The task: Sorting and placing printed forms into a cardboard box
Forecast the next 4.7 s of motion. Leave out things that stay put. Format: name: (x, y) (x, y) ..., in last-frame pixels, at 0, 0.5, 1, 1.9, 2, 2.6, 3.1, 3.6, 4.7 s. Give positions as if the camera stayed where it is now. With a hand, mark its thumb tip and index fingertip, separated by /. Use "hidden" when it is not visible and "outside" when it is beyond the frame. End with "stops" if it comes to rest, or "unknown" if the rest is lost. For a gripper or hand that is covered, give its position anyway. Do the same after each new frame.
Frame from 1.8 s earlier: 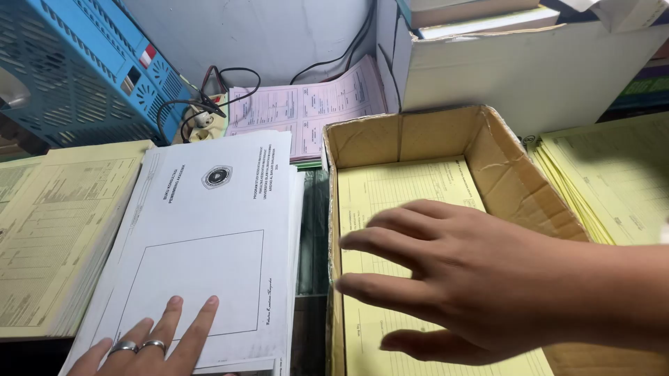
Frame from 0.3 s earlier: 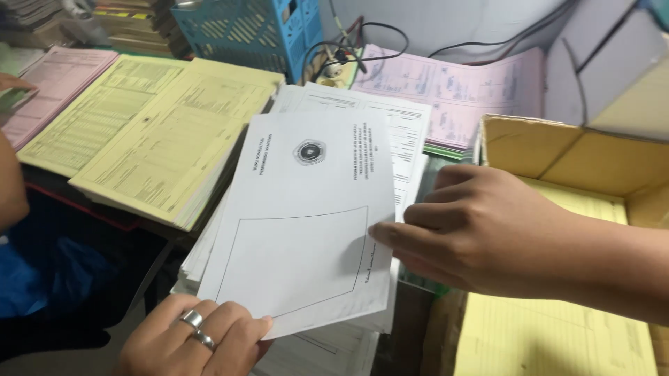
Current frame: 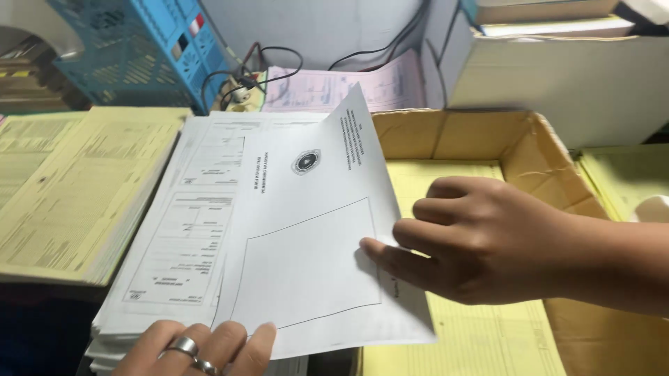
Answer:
white cover sheet with emblem: (311, 228) (519, 227) (487, 268) (457, 262) (455, 262) (488, 260) stops
left hand: (244, 348)/(262, 329) (419, 327)/(404, 308) (403, 328)/(374, 319) (397, 325)/(409, 314) (396, 334)/(407, 312) (417, 336)/(437, 321) (465, 216)/(457, 221) (463, 218)/(457, 221) (459, 221)/(454, 222)
right hand: (381, 249)/(370, 243) (628, 316)/(619, 300) (582, 363)/(570, 355) (532, 357)/(516, 348) (530, 357)/(514, 347) (584, 358)/(523, 353) (646, 199)/(568, 209) (655, 206)/(564, 216) (616, 198)/(561, 216)

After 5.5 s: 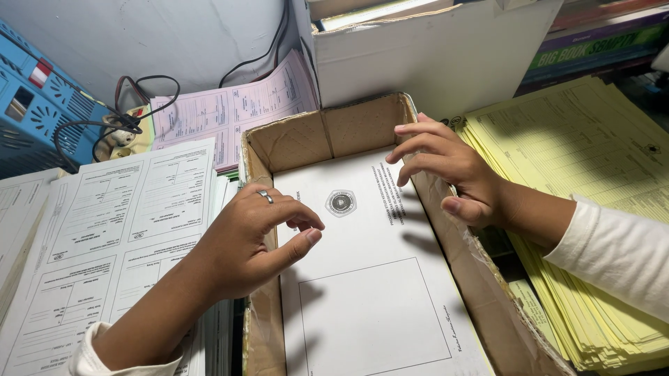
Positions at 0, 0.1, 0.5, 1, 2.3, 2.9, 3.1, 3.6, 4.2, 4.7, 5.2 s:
right hand: (445, 201)/(404, 188) (445, 199)/(405, 188) (435, 198)/(393, 168) (436, 199)/(394, 171) stops

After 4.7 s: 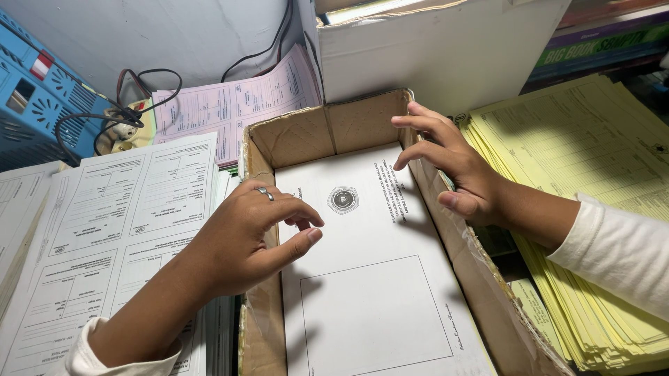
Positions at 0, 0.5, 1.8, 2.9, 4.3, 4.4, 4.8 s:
yellow form with flower logo: (595, 172) (595, 172) (595, 172) (595, 172) outside outside outside
left hand: (317, 237)/(320, 229) (316, 237)/(320, 231) (317, 236)/(317, 231) (317, 239)/(317, 232) (639, 229)/(651, 227) (652, 219)/outside (622, 208)/(651, 205)
right hand: (440, 196)/(399, 169) (441, 196)/(399, 169) (439, 197)/(400, 172) (441, 196)/(399, 172) (587, 165)/(620, 159) (590, 168)/(624, 164) (549, 156)/(611, 164)

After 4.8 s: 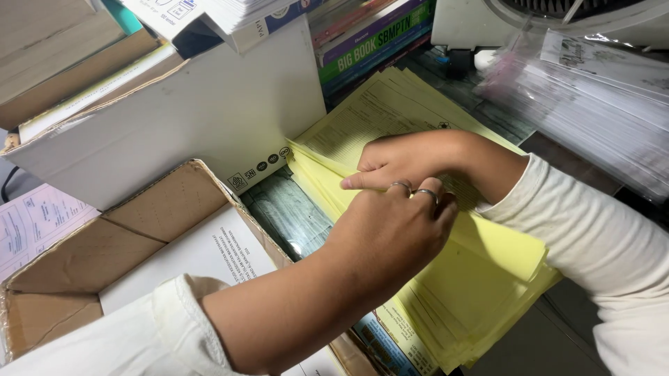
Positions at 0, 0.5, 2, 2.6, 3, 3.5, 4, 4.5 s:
yellow form with flower logo: (434, 188) (426, 199) outside (215, 363) (220, 359) (202, 372) stops
left hand: (410, 220)/(431, 207) (379, 231)/(387, 236) outside outside outside outside outside outside
right hand: (343, 186)/(389, 179) (348, 183)/(379, 192) outside outside outside outside outside outside

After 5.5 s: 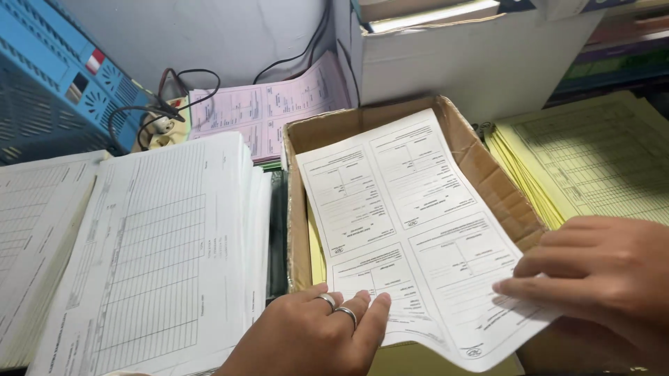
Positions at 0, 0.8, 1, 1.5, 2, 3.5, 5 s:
white four-panel form: (402, 236) (383, 243) stops
yellow form with grid table: (606, 172) (606, 172) (606, 172) (606, 172) (606, 172) (606, 172) (667, 198)
left hand: (359, 320)/(376, 298) (374, 343)/(382, 316) (384, 356)/(388, 316) (373, 351)/(386, 319) (375, 363)/(385, 322) (399, 370)/(404, 326) (624, 266)/(664, 221)
right hand: (542, 313)/(494, 285) (455, 330)/(414, 302) (457, 327)/(414, 302) (452, 325)/(413, 300) (454, 325)/(412, 300) (490, 314)/(469, 273) (563, 180)/(603, 187)

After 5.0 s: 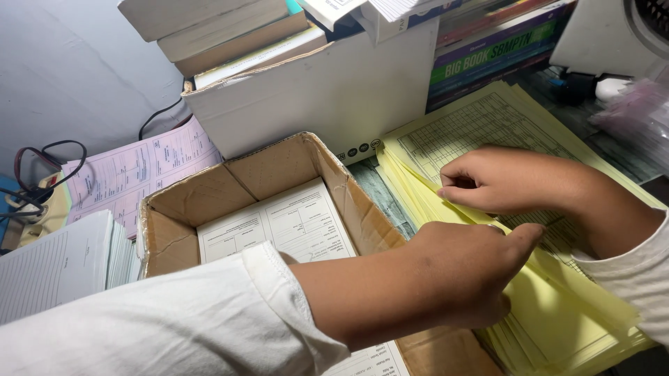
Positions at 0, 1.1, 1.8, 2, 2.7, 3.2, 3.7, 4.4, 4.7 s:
yellow form with grid table: (517, 214) (527, 216) (430, 264) (372, 278) (312, 325) (278, 344) (275, 318) (281, 313) (281, 312)
left hand: (494, 294)/(527, 232) (481, 226)/(478, 253) (333, 258)/(314, 295) (253, 308)/(239, 346) outside outside/(231, 355) outside/(328, 368) outside/(325, 367) outside/(324, 368)
right hand: (440, 197)/(475, 200) (478, 142)/(483, 149) (446, 195)/(445, 199) (436, 204)/(436, 208) (409, 247)/(379, 235) (316, 299)/(352, 270) (318, 300)/(344, 268) (323, 298)/(343, 266) (324, 297)/(343, 263)

